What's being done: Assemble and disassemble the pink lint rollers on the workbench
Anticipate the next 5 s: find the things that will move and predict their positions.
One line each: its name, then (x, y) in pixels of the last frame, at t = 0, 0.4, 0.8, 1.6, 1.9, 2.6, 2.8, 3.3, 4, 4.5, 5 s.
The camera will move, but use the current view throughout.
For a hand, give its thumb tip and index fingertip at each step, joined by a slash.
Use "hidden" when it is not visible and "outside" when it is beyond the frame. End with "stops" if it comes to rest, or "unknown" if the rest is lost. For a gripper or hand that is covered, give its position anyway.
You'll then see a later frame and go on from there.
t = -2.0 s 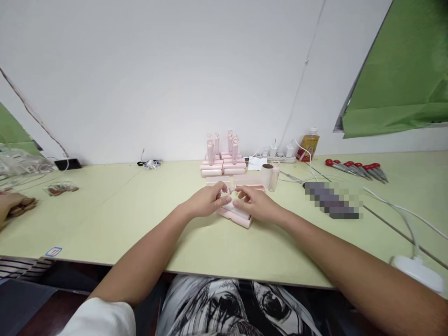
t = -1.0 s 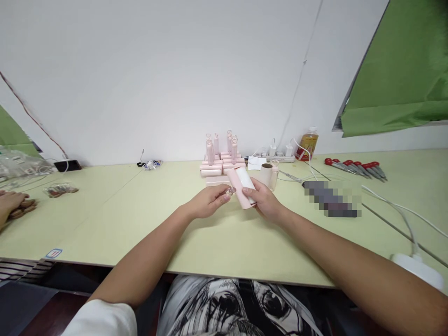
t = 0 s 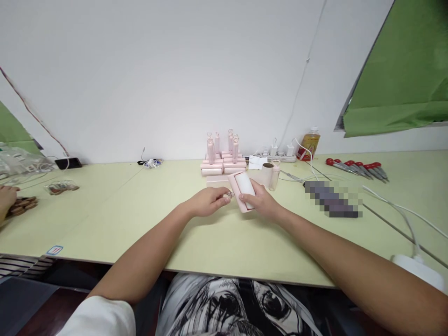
pink lint roller with handle: (241, 192) (240, 192) (238, 193) (207, 164) (218, 175) (223, 182) (207, 170) (226, 185) (227, 186) (228, 191) (235, 189)
translucent roller cover: (218, 182) (218, 182) (218, 182) (218, 182) (220, 190) (225, 207) (236, 184) (234, 179) (233, 183) (231, 189) (240, 192)
left hand: (231, 200)/(230, 201) (231, 200)/(229, 201) (232, 202)/(229, 204) (212, 175)/(205, 183) (219, 184)/(214, 183) (219, 192)/(214, 193) (211, 178)/(207, 182) (224, 195)/(220, 197) (226, 197)/(221, 200) (227, 200)/(218, 204) (214, 177)/(220, 179)
right hand: (239, 195)/(239, 188) (238, 196)/(239, 188) (235, 200)/(236, 190) (241, 185)/(241, 184) (237, 191)/(237, 190) (235, 210)/(230, 199) (241, 190)/(240, 185) (241, 185)/(238, 182) (237, 191)/(240, 173) (231, 208)/(233, 176) (242, 184)/(237, 185)

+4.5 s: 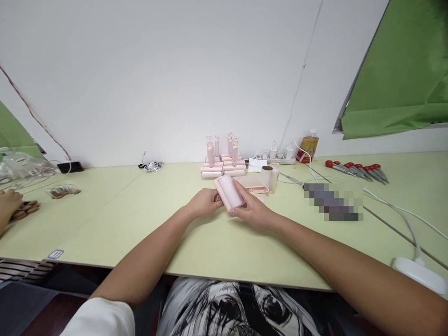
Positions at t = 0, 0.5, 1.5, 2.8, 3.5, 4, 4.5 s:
pink lint roller with handle: (227, 193) (235, 191) (177, 171) (182, 160) stops
translucent roller cover: (231, 191) (239, 194) (178, 175) (184, 163) stops
white adhesive roll: (266, 177) (266, 177) (266, 177) (266, 177) (266, 177) (265, 172) (265, 167)
round pink end cap: hidden hidden (249, 201) (249, 201) hidden hidden (235, 222)
left hand: (227, 203)/(218, 207) (214, 180)/(220, 182) (179, 167)/(176, 167) (179, 154)/(170, 152) (252, 203)/(247, 206) (236, 232)/(233, 234) (242, 232)/(235, 221)
right hand: (231, 211)/(233, 179) (241, 186)/(237, 187) (224, 215)/(221, 214) (229, 216)/(225, 218) (278, 170)/(276, 163) (267, 177)/(264, 171) (269, 171)/(267, 169)

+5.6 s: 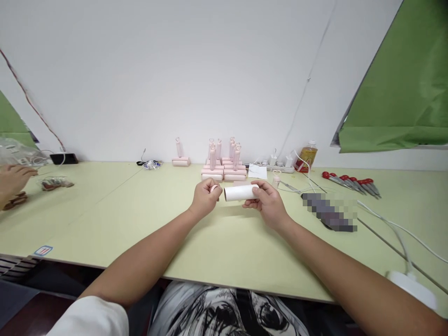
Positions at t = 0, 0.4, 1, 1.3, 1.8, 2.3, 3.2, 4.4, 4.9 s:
white adhesive roll: (241, 192) (240, 192) (236, 195) (236, 195) (235, 195) (242, 187) (233, 199) stops
round pink end cap: (215, 189) (218, 190) (218, 193) (219, 194) (218, 194) (227, 182) hidden hidden hidden
left hand: (221, 189)/(214, 194) (223, 187)/(218, 192) (228, 191)/(224, 183) (228, 192)/(225, 185) (228, 192)/(225, 184) (231, 194)/(218, 170) (235, 212)/(232, 203) (231, 211)/(228, 202) (231, 213)/(227, 204)
right hand: (253, 187)/(253, 184) (252, 188)/(251, 186) (248, 190)/(247, 188) (247, 191)/(247, 189) (246, 192)/(243, 190) (254, 185)/(250, 184) (251, 187)/(241, 184) (254, 212)/(256, 210) (245, 193)/(252, 197)

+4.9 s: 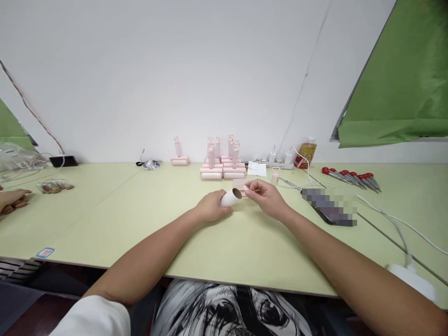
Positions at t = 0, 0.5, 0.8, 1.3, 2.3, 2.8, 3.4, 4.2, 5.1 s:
white adhesive roll: (231, 198) (231, 201) (231, 200) (232, 196) (225, 190) (222, 188) (216, 184) (228, 196) (232, 201)
pink roller frame: hidden hidden hidden hidden (244, 194) (237, 198) (234, 201) (236, 212) (236, 210)
round pink end cap: (246, 189) (238, 195) (238, 195) (238, 190) (228, 181) (226, 179) (214, 172) (233, 184) (244, 196)
left hand: (231, 211)/(227, 202) (233, 214)/(229, 206) (233, 213)/(229, 204) (235, 209)/(231, 201) (230, 200)/(222, 197) (229, 198)/(221, 195) (225, 187)/(219, 191) (236, 199)/(232, 204) (232, 214)/(234, 207)
right hand: (245, 191)/(252, 195) (239, 200)/(244, 201) (239, 200)/(243, 200) (237, 202)/(240, 189) (241, 202)/(237, 191) (245, 196)/(239, 189) (245, 208)/(240, 203) (242, 192)/(242, 199) (244, 189)/(244, 199)

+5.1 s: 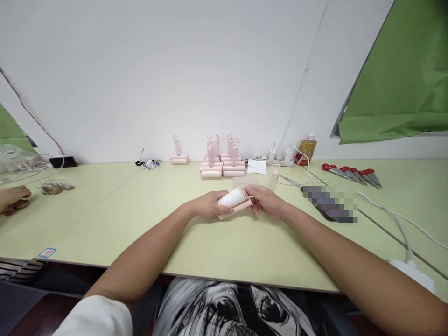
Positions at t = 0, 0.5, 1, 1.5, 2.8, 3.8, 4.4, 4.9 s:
pink roller frame: (236, 208) (235, 210) (236, 208) (235, 208) hidden hidden (234, 198) (224, 210)
round pink end cap: (244, 193) (241, 202) (240, 200) (240, 199) (247, 199) (246, 197) (236, 188) (232, 198)
left hand: (232, 212)/(234, 204) (237, 212)/(226, 202) (242, 212)/(230, 203) (240, 210)/(228, 200) (240, 210)/(233, 202) (241, 210)/(232, 204) (235, 201)/(224, 198) (229, 200)/(219, 201)
right hand: (243, 187)/(243, 197) (239, 199)/(242, 199) (235, 202)/(236, 197) (234, 202)/(239, 197) (234, 203)/(234, 198) (235, 201)/(235, 199) (274, 168)/(285, 161) (263, 180)/(265, 182)

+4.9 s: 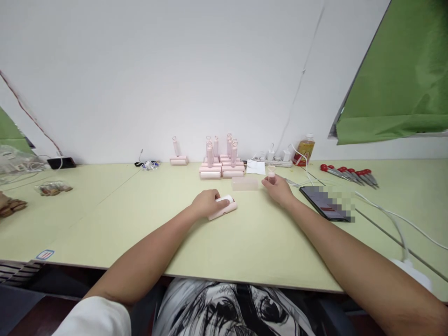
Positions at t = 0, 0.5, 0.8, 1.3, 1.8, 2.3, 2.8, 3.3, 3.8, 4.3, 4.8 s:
translucent pink handle tube: (271, 179) (240, 197) (248, 190) (248, 192) (254, 194) (246, 182) (245, 184) (242, 185) (250, 193) (252, 197) (255, 200)
pink handle plug with loop: (272, 170) (221, 226) (221, 226) (212, 231) (203, 236) (223, 180) (227, 187) (229, 187) (266, 191) (269, 193) (272, 198)
left hand: (228, 200)/(219, 202) (234, 200)/(237, 201) (253, 241)/(250, 225) (241, 321)/(248, 321) (211, 238)/(219, 228) (221, 193)/(227, 178) (230, 188)/(232, 192) (233, 193)/(234, 187) (241, 202)/(234, 201) (241, 204)/(245, 211) (244, 209)/(250, 216)
right hand: (263, 180)/(265, 182) (236, 203)/(243, 205) (243, 195)/(248, 197) (241, 196)/(246, 199) (252, 177)/(252, 187) (259, 173)/(254, 179) (256, 176)/(251, 180) (253, 178)/(248, 179) (243, 194)/(236, 194) (241, 194)/(236, 197) (240, 200)/(235, 201)

